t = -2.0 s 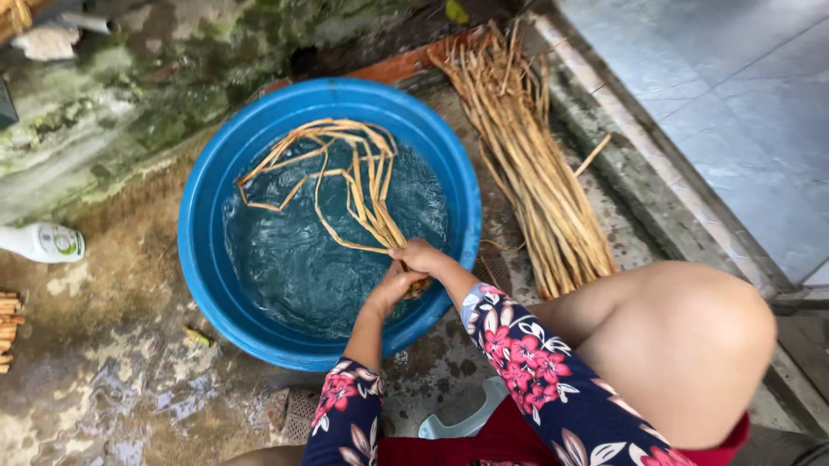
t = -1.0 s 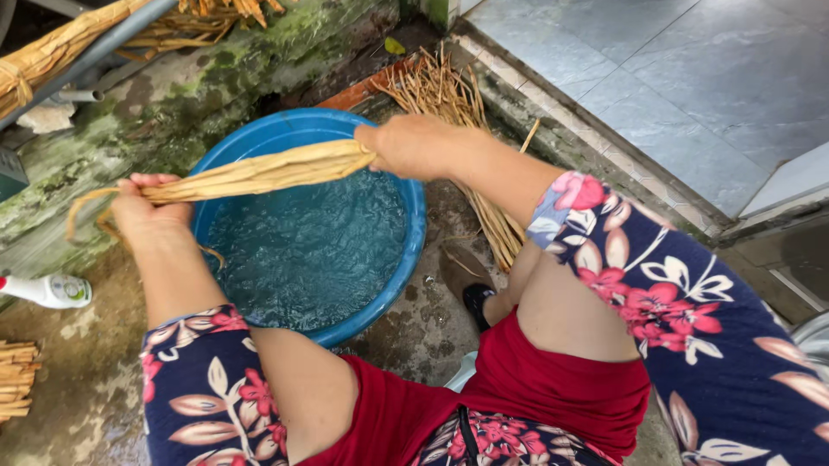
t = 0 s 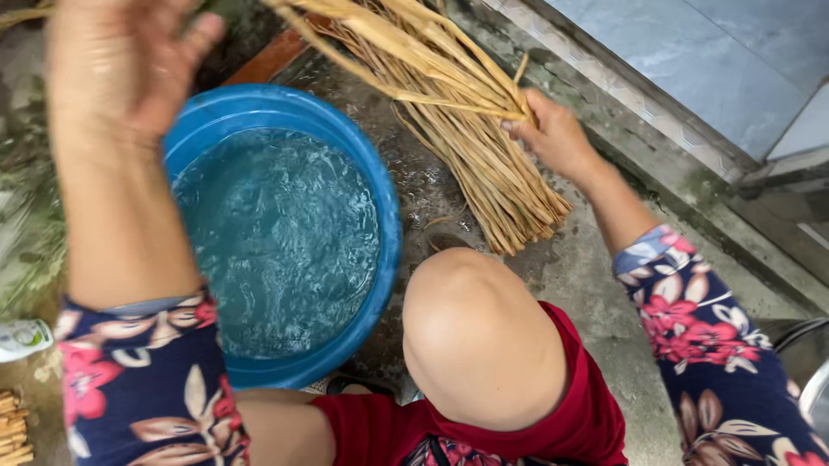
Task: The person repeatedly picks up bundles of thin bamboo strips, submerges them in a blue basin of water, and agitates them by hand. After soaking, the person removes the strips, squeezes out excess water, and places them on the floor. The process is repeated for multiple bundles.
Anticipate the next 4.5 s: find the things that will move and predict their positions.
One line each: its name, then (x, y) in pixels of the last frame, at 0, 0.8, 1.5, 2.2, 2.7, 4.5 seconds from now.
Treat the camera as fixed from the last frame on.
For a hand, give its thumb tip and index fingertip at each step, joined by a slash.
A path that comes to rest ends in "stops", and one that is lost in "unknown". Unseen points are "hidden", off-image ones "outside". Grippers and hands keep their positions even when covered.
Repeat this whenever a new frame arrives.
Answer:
large bundle of tan strips: (466, 155) (466, 155) (466, 155) (466, 155) (446, 104) (10, 221)
single tan strip: (521, 69) (521, 69) (521, 69) (554, 148) hidden (133, 9)
left hand: outside (452, 245)/(435, 225) (453, 247)/(451, 248) (447, 225)/(443, 233) (500, 189)/(496, 192) (151, 106)/outside
right hand: (505, 126)/(510, 112) (510, 211)/(538, 175) (514, 122)/(517, 116) (567, 164)/(559, 163) (494, 205)/(480, 189) outside

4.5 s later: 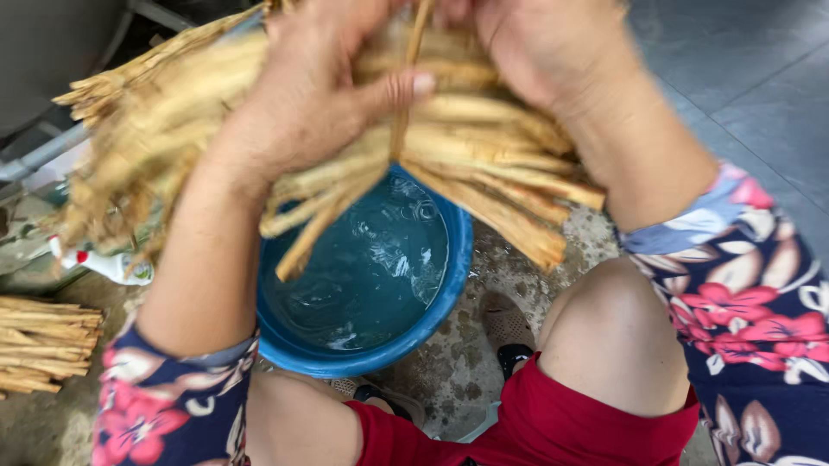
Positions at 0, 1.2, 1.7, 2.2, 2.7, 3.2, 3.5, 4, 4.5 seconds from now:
large bundle of tan strips: (350, 136) (377, 272) (359, 281) (384, 265) (368, 267) (368, 283) stops
single tan strip: (409, 71) (454, 207) (444, 211) (424, 208) (442, 196) (449, 232) (453, 254) (456, 262) (459, 261)
left hand: (419, 108)/(411, 42) (453, 215)/(442, 217) (451, 238)/(435, 218) (434, 239)/(431, 236) (431, 241)/(431, 236) (445, 242)/(443, 236) (453, 241)/(447, 237) (456, 245)/(456, 242) (458, 246)/(458, 238)
right hand: outside/(439, 20) (448, 235)/(451, 216) (436, 230)/(440, 226) (421, 227)/(427, 223) (429, 232)/(413, 218) (463, 241)/(472, 242) (446, 221)/(454, 217) (444, 236)/(458, 249) (467, 247)/(494, 253)

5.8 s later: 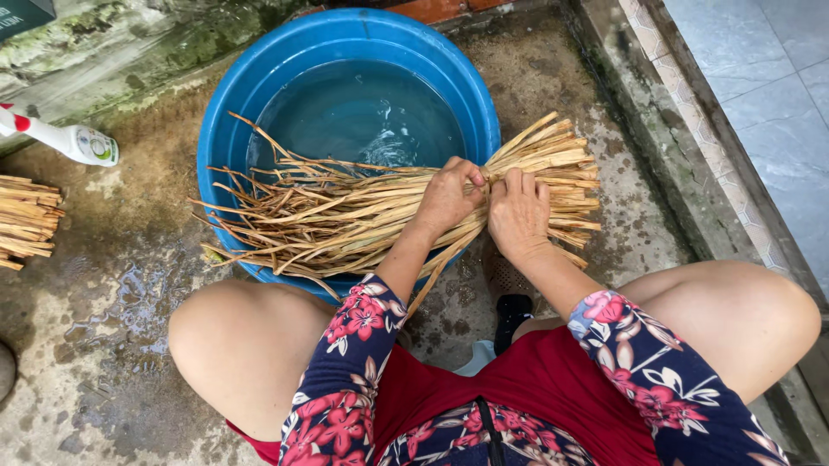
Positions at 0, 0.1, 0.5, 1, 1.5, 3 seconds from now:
large bundle of tan strips: (395, 207) (395, 208) (398, 210) (397, 202) (403, 199) outside
single tan strip: hidden hidden hidden (488, 193) hidden outside
left hand: (478, 194)/(477, 186) (480, 192)/(479, 186) (481, 189)/(481, 184) (485, 193)/(477, 186) (501, 218)/(489, 141) outside
right hand: (494, 197)/(501, 193) (490, 198)/(501, 191) (495, 191)/(502, 186) (498, 188)/(497, 187) (513, 175)/(510, 157) outside

